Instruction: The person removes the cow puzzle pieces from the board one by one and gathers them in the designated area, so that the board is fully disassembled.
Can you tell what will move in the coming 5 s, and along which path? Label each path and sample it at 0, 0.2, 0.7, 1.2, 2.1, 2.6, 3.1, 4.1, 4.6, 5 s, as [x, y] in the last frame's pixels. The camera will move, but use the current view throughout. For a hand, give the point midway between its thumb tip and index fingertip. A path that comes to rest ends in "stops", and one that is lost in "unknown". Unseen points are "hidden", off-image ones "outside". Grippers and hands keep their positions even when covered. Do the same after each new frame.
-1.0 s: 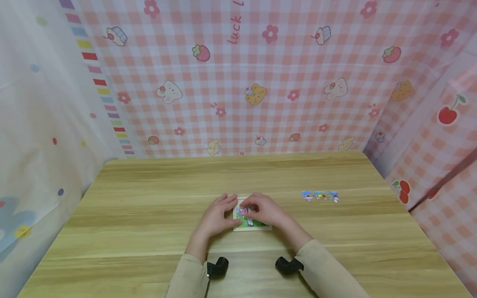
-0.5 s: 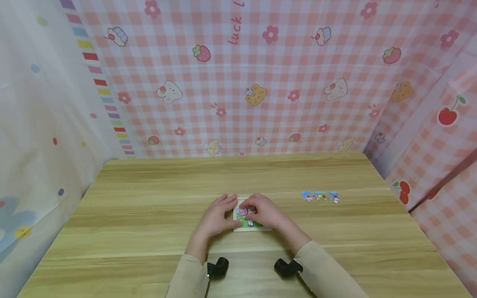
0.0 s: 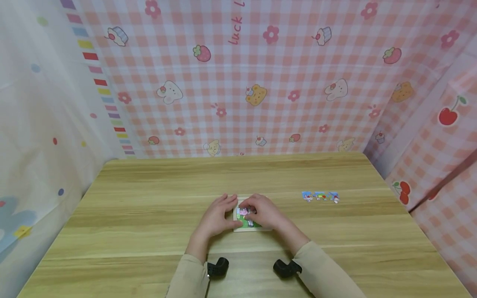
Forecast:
pink cow face puzzle piece: [243, 212] [243, 212] [243, 212] [243, 211] [254, 210] [272, 209] [292, 208] [312, 208] stops
right hand: [241, 209] [241, 208] [240, 209] [239, 208] [252, 205] [269, 205] [286, 204] [306, 203] stops

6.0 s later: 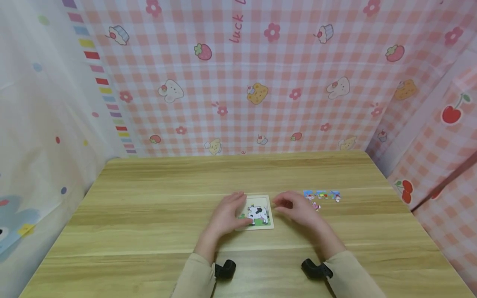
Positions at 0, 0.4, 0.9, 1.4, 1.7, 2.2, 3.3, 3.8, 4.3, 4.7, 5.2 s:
white cow body puzzle piece: [254, 211] [254, 211] [254, 211] [253, 212] [253, 212] [253, 212] [253, 211] [253, 210] [257, 209] [272, 208] [296, 207]
right hand: [271, 204] [259, 205] [253, 203] [249, 207] [248, 209] [248, 209] [249, 206] [248, 205] [252, 202] [268, 200] [290, 200]

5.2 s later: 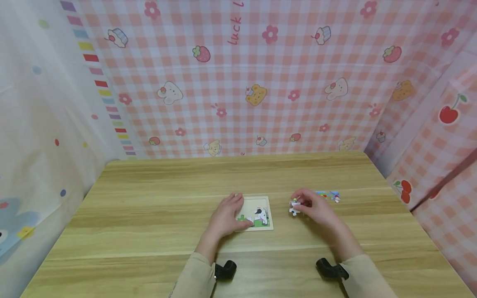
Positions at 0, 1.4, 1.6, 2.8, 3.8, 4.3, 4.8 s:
white cow body puzzle piece: [295, 208] [326, 208] stops
right hand: [289, 201] [319, 200] [319, 200] [311, 198] [265, 204] [258, 206] [256, 207]

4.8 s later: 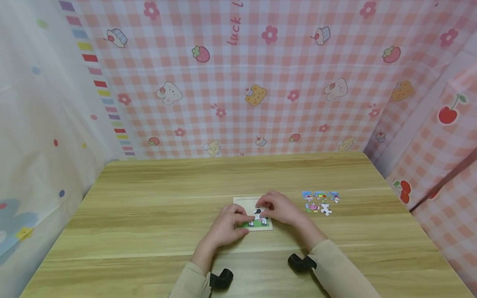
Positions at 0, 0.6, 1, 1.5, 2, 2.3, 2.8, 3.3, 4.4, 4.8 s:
black-spotted cow rump puzzle piece: [259, 212] [259, 212] [260, 211] [260, 211] [260, 212] [260, 212] [261, 211] [269, 209] [320, 209] [337, 209]
right hand: [256, 208] [256, 208] [256, 208] [257, 207] [257, 207] [257, 208] [258, 206] [266, 202] [314, 201] [330, 201]

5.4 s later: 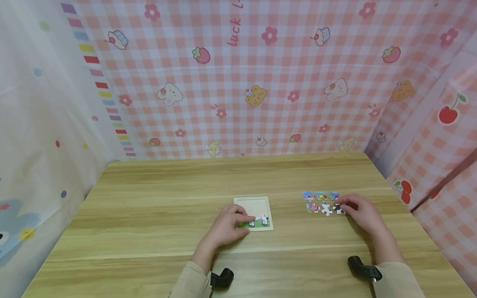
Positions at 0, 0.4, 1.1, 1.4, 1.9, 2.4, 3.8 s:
left hand: [251, 222] [251, 221] [250, 221] [246, 215] [238, 209] stops
right hand: [333, 202] [333, 201] [304, 199] [279, 205] [252, 210] [243, 215] [241, 215]

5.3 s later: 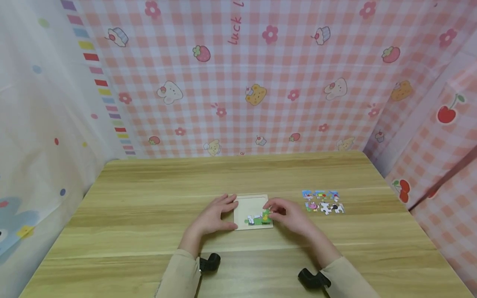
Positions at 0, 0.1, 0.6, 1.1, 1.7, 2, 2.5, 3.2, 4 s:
green grass and yellow flower puzzle piece: [267, 217] [271, 217] [301, 219] [314, 219] stops
right hand: [264, 209] [268, 210] [296, 211] [307, 210] [310, 210] [309, 210] [306, 208] [268, 210] [250, 215]

